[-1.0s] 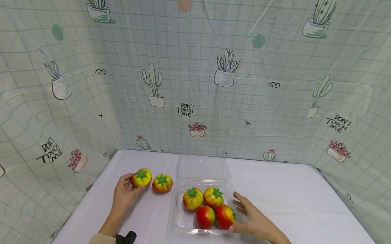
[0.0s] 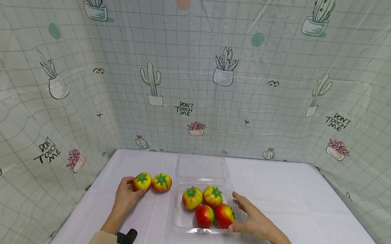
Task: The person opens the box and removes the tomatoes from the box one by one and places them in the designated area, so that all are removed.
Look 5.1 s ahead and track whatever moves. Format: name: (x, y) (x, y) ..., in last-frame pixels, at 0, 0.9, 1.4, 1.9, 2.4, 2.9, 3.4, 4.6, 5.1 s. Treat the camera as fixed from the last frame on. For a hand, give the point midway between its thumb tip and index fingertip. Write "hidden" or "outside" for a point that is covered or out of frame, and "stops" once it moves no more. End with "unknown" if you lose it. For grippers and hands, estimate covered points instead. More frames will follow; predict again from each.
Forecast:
left hand: (142, 184) (140, 184) (138, 184) (139, 181) (147, 180) (160, 183) (174, 188) (193, 194) (196, 195)

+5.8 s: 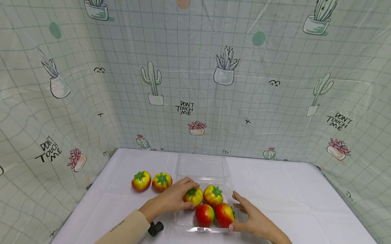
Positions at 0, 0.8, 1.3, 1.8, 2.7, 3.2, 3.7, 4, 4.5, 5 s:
red and yellow tomato: (193, 197) (194, 198) (194, 197) (194, 197) (192, 195) (189, 195) (185, 196) (183, 195) (176, 192) (164, 186)
left hand: (200, 194) (201, 196) (201, 196) (201, 196) (199, 194) (197, 194) (193, 195) (191, 194) (184, 191) (171, 185)

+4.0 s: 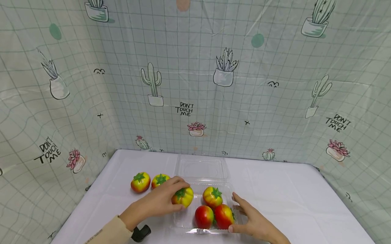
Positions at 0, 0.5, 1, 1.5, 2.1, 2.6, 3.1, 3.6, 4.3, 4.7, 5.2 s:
red and yellow tomato: (183, 197) (176, 193) (164, 187) (147, 180) (132, 176) (126, 173) (124, 174) (122, 175) (122, 178) stops
left hand: (191, 195) (184, 192) (171, 186) (156, 179) (142, 174) (135, 172) (133, 172) (131, 172) (131, 174) stops

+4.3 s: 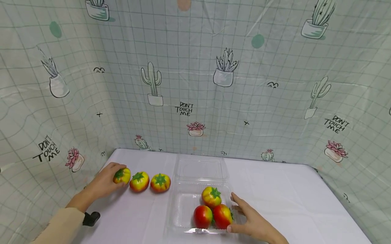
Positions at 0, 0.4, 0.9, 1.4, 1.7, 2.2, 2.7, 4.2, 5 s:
left hand: (130, 174) (130, 175) (131, 175) (131, 175) (131, 175) (129, 175) (129, 175) (165, 180) (186, 195)

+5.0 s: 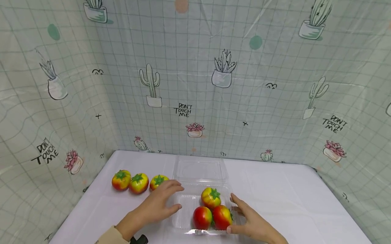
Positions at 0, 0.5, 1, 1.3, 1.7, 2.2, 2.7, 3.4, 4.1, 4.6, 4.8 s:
red and yellow tomato: (203, 218) (203, 218) (203, 218) (203, 218) (203, 218) (203, 218) (202, 218) (198, 217) (196, 217) stops
left hand: (185, 196) (195, 206) (203, 212) (205, 212) (207, 212) (209, 215) (208, 214) (203, 213) stops

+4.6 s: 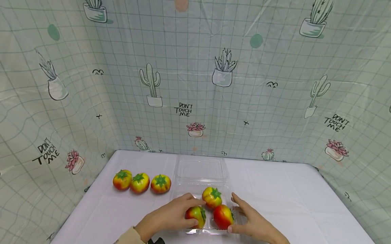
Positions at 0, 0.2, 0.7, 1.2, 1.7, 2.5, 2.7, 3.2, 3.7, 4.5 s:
red and yellow tomato: (195, 217) (195, 218) (195, 217) (195, 217) (195, 217) (192, 214) (192, 211) (189, 206) (183, 203) (168, 197)
left hand: (204, 212) (203, 214) (201, 216) (201, 217) (202, 217) (200, 212) (199, 209) (194, 205) (188, 201) (173, 195)

